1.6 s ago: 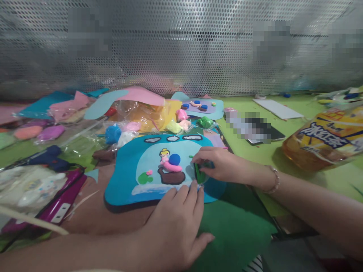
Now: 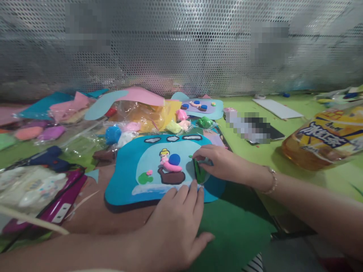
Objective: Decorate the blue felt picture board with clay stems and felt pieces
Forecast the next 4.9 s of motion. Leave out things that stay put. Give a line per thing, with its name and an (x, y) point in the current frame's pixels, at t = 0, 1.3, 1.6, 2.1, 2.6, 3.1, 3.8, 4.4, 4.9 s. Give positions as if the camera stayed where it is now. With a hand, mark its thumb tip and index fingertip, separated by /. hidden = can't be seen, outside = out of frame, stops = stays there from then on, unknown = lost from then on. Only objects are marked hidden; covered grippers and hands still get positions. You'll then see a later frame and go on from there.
left hand: (214, 234)/(203, 192) (215, 234)/(202, 196) (214, 234)/(202, 194) (215, 235)/(202, 194) (214, 235)/(200, 200) (215, 235)/(200, 202) (214, 236)/(203, 193) stops
right hand: (203, 163)/(193, 160) (208, 174)/(192, 163) (209, 169)/(195, 160) (207, 171)/(193, 158) (206, 179)/(195, 166) (206, 176)/(195, 163) (203, 166)/(194, 164) stops

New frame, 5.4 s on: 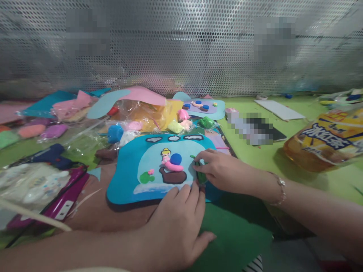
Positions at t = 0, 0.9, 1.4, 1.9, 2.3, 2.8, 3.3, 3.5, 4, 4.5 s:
left hand: (216, 235)/(205, 195) (217, 235)/(204, 194) (215, 234)/(204, 193) (216, 235)/(204, 194) (216, 233)/(204, 194) (215, 234)/(204, 194) (215, 235)/(204, 195) (215, 234)/(205, 194) (215, 234)/(205, 193) (218, 240)/(209, 202)
right hand: (205, 171)/(194, 172) (205, 172)/(196, 174) (209, 163)/(205, 165) (206, 170)/(203, 168) (206, 172)/(204, 171) (206, 170)/(203, 168) (206, 175)/(207, 174) (205, 172)/(203, 170) (204, 162)/(206, 166) (173, 140)/(163, 141)

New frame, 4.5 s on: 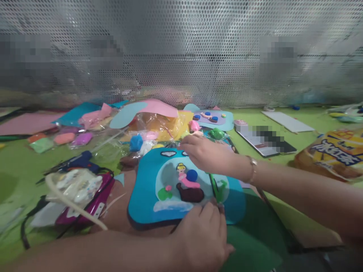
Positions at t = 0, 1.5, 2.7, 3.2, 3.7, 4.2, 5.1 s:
small plastic bag of black clay: hidden (227, 185) (237, 227) (237, 228) (219, 197) (217, 196) (222, 200)
left hand: (234, 248)/(224, 210) (228, 217)/(220, 188) (227, 235)/(233, 212) (226, 234)/(232, 213) (219, 202)/(220, 189) (222, 199)/(222, 191) (221, 204)/(223, 201)
right hand: (191, 151)/(180, 151) (233, 176)/(232, 174) (216, 179)/(212, 180) (215, 179)/(207, 178) (230, 187)/(228, 193) (235, 193)/(224, 199) (233, 193)/(232, 195)

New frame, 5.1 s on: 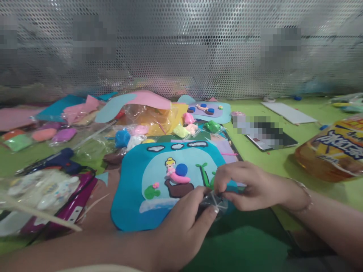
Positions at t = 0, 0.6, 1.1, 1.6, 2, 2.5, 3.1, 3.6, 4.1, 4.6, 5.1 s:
small plastic bag of black clay: (213, 202) (210, 202) (213, 203) (209, 193) (209, 194) (207, 137) stops
left hand: (212, 207)/(215, 202) (213, 201)/(215, 201) (213, 202)/(217, 198) (208, 194)/(208, 192) (213, 202)/(213, 192) (224, 255)/(225, 227) (227, 260)/(224, 206) (227, 261)/(223, 207) stops
right hand: (225, 194)/(224, 197) (223, 194)/(217, 202) (221, 154)/(216, 154) (221, 200)/(201, 184) (223, 193)/(211, 182) (223, 137)/(217, 137) (212, 150)/(210, 147) (209, 158)/(209, 153) (211, 159)/(216, 159) (210, 162)/(218, 159) (209, 157)/(205, 156)

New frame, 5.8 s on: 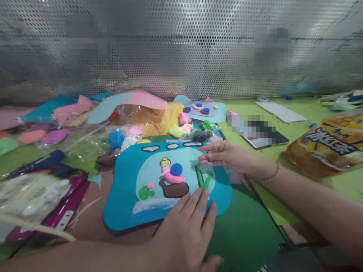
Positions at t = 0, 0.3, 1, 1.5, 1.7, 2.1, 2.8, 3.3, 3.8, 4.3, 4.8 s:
left hand: (222, 260)/(217, 207) (219, 256)/(216, 206) (220, 259)/(217, 207) (218, 258)/(217, 208) (220, 260)/(217, 207) (224, 262)/(217, 207) (221, 259)/(217, 206) (223, 260)/(218, 207) (221, 231)/(213, 180) (150, 144)/(190, 146) (140, 133)/(185, 131)
right hand: (205, 157)/(199, 152) (206, 161)/(208, 155) (209, 151)/(205, 140) (208, 151)/(206, 143) (208, 151)/(204, 142) (209, 152)/(205, 144) (209, 151)/(204, 145) (208, 154)/(206, 149) (205, 155)/(205, 153) (166, 190)/(144, 181) (158, 235)/(139, 185)

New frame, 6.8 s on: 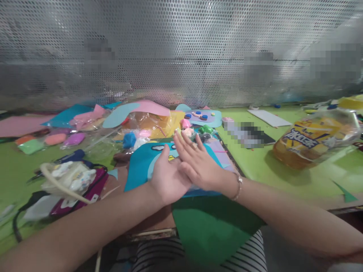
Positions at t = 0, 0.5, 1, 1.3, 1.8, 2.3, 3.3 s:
left hand: (170, 147)/(193, 144) (165, 145)/(197, 146) (176, 149)/(195, 144) (174, 146)/(198, 145) (169, 146)/(202, 148) (173, 145)/(206, 145) (169, 143)/(198, 141)
right hand: (178, 168)/(172, 141) (198, 142)/(179, 136) (175, 185)/(166, 150) (180, 173)/(174, 140) (189, 152)/(182, 130) (194, 146)/(186, 120) (195, 155)/(184, 127)

